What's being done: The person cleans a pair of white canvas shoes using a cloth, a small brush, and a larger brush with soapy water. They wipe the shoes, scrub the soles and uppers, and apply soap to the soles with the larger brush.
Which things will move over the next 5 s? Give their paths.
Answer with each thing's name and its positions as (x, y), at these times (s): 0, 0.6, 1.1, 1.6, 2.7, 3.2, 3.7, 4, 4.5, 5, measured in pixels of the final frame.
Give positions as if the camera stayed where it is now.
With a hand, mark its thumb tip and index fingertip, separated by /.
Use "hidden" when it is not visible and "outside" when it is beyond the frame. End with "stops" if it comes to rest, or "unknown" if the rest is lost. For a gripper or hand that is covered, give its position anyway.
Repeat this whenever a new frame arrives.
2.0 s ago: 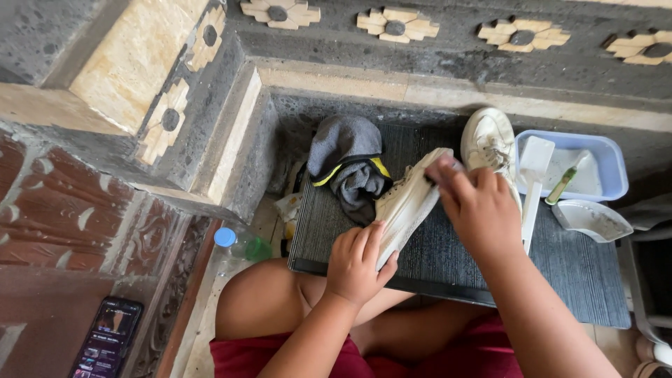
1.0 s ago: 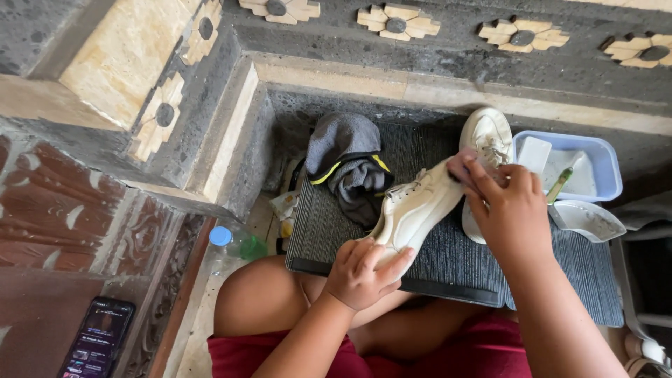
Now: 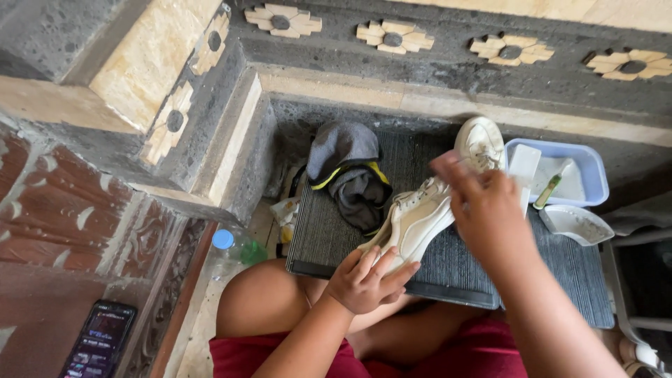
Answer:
white canvas shoe: (416, 223) (418, 223) (416, 210) (422, 216) (412, 216) (420, 216) (409, 218) (401, 223) (402, 219) (391, 220)
small pink brush: (448, 168) (437, 188) (386, 268) (369, 268) (440, 194) (458, 176) (452, 190) (421, 193) (439, 174) (425, 165)
left hand: (403, 291)/(417, 265) (408, 286)/(414, 264) (379, 272)/(377, 243) (347, 242)/(355, 221) (367, 230)/(358, 221) (367, 228)/(358, 214) (346, 249)/(382, 270) (336, 248)/(362, 279) (332, 248)/(363, 277) (330, 251)/(364, 266)
right hand: (455, 195)/(444, 159) (452, 209)/(421, 185) (405, 277)/(387, 254) (378, 292)/(358, 271) (439, 217)/(437, 200) (459, 201)/(457, 171) (452, 215)/(452, 187) (429, 216)/(421, 189) (441, 196)/(436, 170) (432, 191)/(429, 161)

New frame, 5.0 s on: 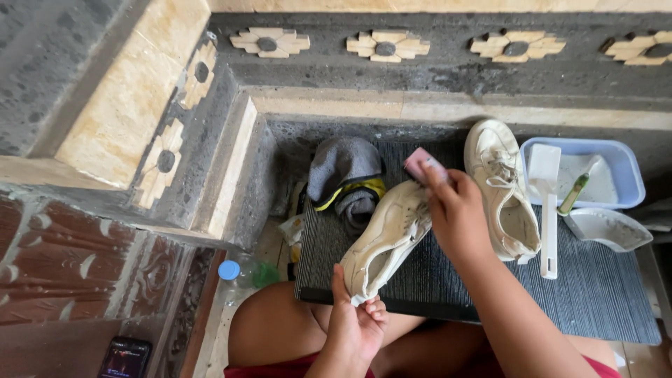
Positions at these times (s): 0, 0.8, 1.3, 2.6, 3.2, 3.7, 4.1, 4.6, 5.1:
white canvas shoe: (387, 236) (384, 237) (409, 198) (463, 158) stops
white canvas shoe: (501, 187) (501, 187) (501, 187) (492, 161) (483, 186) (442, 222) (438, 224) (430, 226) (457, 222)
small pink brush: (426, 169) (427, 192) (435, 221) (514, 230) (506, 216) (439, 236) (494, 179) (480, 181) (385, 264)
left hand: (335, 264)/(371, 277) (324, 254)/(370, 263) (354, 220)/(381, 231) (488, 212)/(468, 194) (440, 186)/(442, 182) (371, 210)/(387, 216) (382, 212)/(396, 224) stops
right hand: (436, 194)/(430, 164) (420, 217)/(424, 186) (437, 246)/(440, 214) (506, 244)/(540, 214) (491, 234)/(527, 212) (433, 268)/(449, 236) (489, 202)/(503, 176) (485, 205)/(493, 191) (406, 283)/(396, 253)

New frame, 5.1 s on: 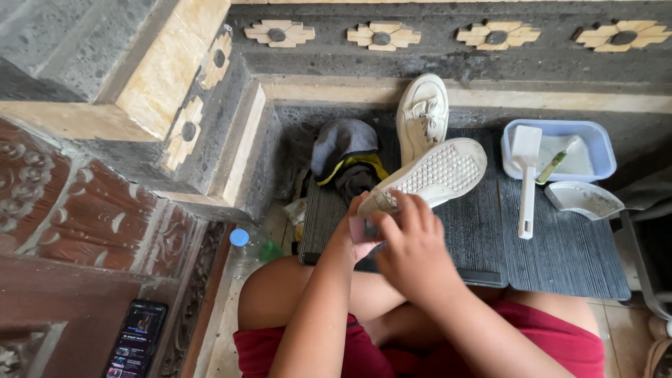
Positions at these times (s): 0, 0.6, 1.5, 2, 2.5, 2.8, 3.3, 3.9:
white canvas shoe: (425, 178) (414, 191) (435, 182) (415, 196) (408, 198) (422, 184) stops
small pink brush: (366, 228) (470, 159) (373, 225) (477, 154) (447, 144) (380, 227) (425, 216) (397, 227)
left hand: (367, 186)/(382, 203) (371, 193)/(386, 205) (372, 200)/(388, 214) (369, 199)/(387, 213) (366, 199)/(387, 212) (366, 189)/(382, 204) (368, 191)/(384, 203) (367, 185)/(382, 199)
right hand: (386, 245)/(375, 216) (459, 158)/(485, 157) (349, 257)/(356, 229) (459, 152)/(488, 147) (448, 155)/(452, 140) (372, 237)/(383, 209) (415, 224)/(435, 196) (407, 226)/(406, 207)

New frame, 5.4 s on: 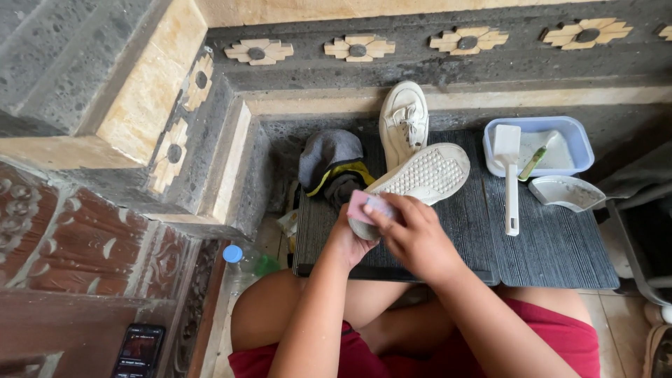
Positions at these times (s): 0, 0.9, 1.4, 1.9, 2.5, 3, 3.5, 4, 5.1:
white canvas shoe: (415, 184) (403, 191) (397, 209) (400, 209) (381, 209) (395, 204) stops
small pink brush: (371, 209) (453, 201) (471, 178) (466, 172) (440, 181) (459, 173) (463, 172) (464, 174) (451, 192)
left hand: (357, 194)/(373, 206) (344, 190)/(367, 208) (350, 230)/(332, 222) (377, 244)/(344, 239) (364, 234)/(346, 230) (386, 256)/(368, 253) (374, 227)/(337, 205) (371, 226)/(343, 207) (371, 223)/(347, 209)
right hand: (382, 226)/(367, 210) (452, 194)/(458, 186) (463, 194)/(484, 181) (465, 190)/(474, 175) (438, 203)/(447, 181) (453, 188)/(472, 174) (463, 184)/(474, 169) (465, 194)/(470, 170) (457, 162)/(453, 161)

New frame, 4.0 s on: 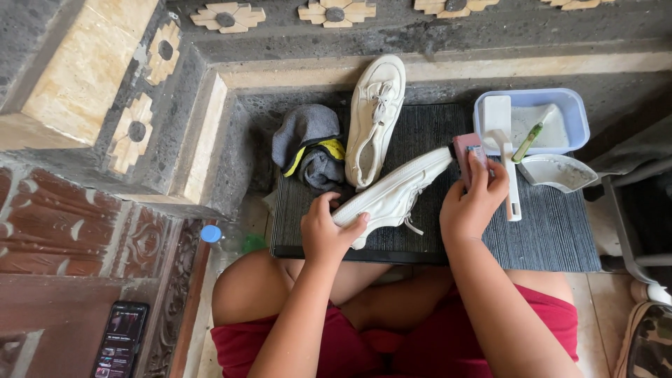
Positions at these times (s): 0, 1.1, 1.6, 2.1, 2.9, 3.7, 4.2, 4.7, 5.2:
white canvas shoe: (394, 196) (394, 193) (394, 192) (395, 192) (394, 191) (422, 171) (421, 171) (403, 152) (414, 155)
small pink brush: (469, 160) (454, 178) (454, 178) (454, 178) (471, 190) (392, 227) (398, 214) (431, 206) (455, 191)
left hand: (367, 217)/(337, 196) (367, 213)/(341, 198) (367, 214)/(342, 199) (368, 214)/(341, 199) (337, 193)/(336, 187) (369, 198)/(373, 193) (368, 196)/(371, 197) (363, 194)/(376, 207) (403, 219)/(391, 196)
right hand: (469, 181)/(475, 156) (461, 145)/(458, 144) (462, 146)/(463, 146) (466, 152)/(469, 150) (460, 214)/(494, 189) (400, 247)/(397, 220) (404, 237)/(405, 206) (429, 230)/(444, 199) (452, 205)/(464, 185)

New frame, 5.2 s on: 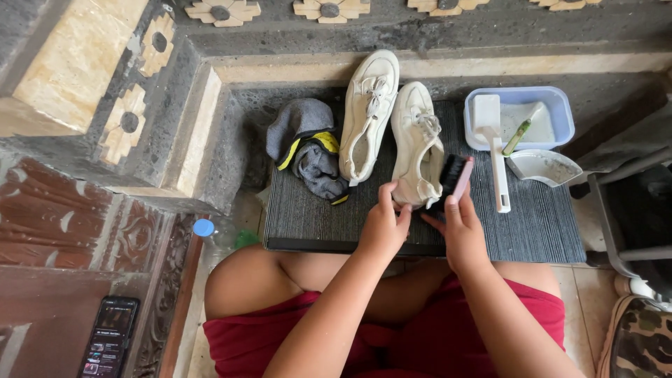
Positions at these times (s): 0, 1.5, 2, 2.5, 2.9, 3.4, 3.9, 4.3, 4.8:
white canvas shoe: (369, 116) (369, 116) (369, 116) (369, 116) (386, 137) (376, 124) (387, 107) (393, 102) (390, 93)
white canvas shoe: (417, 145) (424, 138) (428, 127) (432, 124) (434, 126) (424, 120) (436, 110) (447, 112) (454, 90)
small pink brush: (458, 180) (473, 166) stops
left hand: (405, 209)/(393, 186) (417, 205)/(398, 175) (409, 198)/(390, 168) (400, 202)/(372, 180) (399, 199)/(362, 173) (390, 188)/(359, 163) (398, 185)/(366, 151) (386, 177)/(361, 157) (394, 176)/(369, 155)
right hand: (454, 193)/(465, 175) (413, 195)/(439, 152) (409, 192)/(420, 180) (421, 182)/(433, 185) (421, 178)/(431, 180) (419, 183)/(430, 183) (417, 173)/(430, 172) (436, 177)/(447, 180) (434, 167)/(445, 168)

